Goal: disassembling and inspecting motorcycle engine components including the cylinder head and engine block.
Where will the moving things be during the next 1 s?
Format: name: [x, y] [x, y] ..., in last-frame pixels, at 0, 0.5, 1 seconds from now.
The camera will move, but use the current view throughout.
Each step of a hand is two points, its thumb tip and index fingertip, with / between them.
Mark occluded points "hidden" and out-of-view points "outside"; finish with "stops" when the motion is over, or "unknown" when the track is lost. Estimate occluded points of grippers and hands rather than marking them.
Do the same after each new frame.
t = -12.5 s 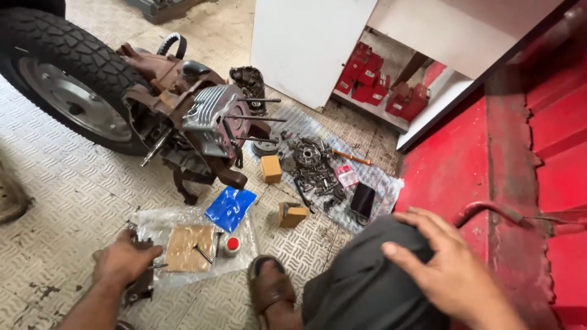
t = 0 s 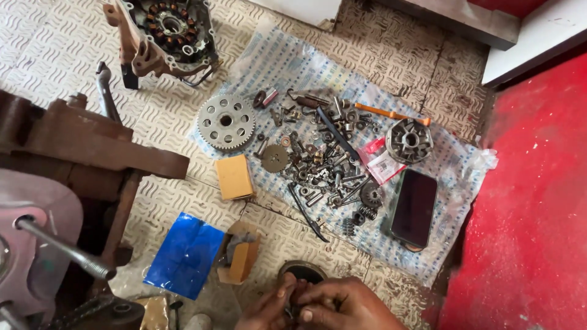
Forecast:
left hand: [272, 293]/[284, 281] [300, 320]/[300, 300] outside/[294, 324]
right hand: [308, 313]/[302, 306] [285, 196]/[317, 170] [291, 218]/[299, 189]

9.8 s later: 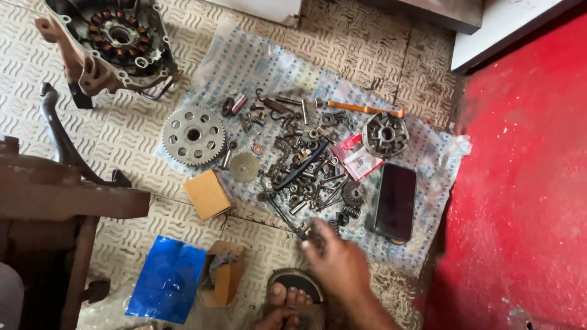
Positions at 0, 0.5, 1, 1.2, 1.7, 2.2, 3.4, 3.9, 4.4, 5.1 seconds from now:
wide black timing chain guide: [301, 166] [301, 166] [301, 166] [301, 166] [301, 166] [301, 166] [304, 171] [379, 204] [376, 230] [359, 224]
small dark gear: [354, 193] [352, 190] [335, 184] stops
left hand: [293, 317]/[296, 311] [294, 323]/[297, 318] [294, 322]/[302, 320] [296, 327]/[304, 318] [302, 329]/[309, 321] outside/[309, 323] outside/[307, 326] [305, 329]/[310, 325] [304, 329]/[310, 325] [311, 328]/[313, 322]
right hand: [302, 244]/[313, 224] [331, 211]/[364, 195] [304, 229]/[309, 206] [332, 244]/[352, 220] [344, 215]/[350, 210] [313, 241]/[319, 237] [307, 177]/[300, 170] [396, 199]/[377, 194] [390, 213]/[370, 209] [374, 214]/[350, 208]

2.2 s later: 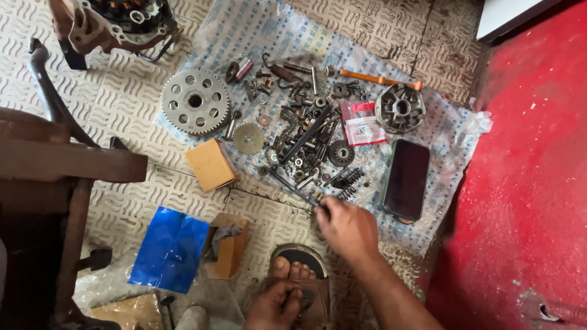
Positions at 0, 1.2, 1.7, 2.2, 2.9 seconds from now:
wide black timing chain guide: [305, 134] [311, 136] [392, 178] [388, 205] [371, 197]
right hand: [317, 211]/[324, 207] [318, 143]/[310, 134] [421, 174]/[399, 167] [416, 189]/[395, 183] [399, 189]/[373, 181]

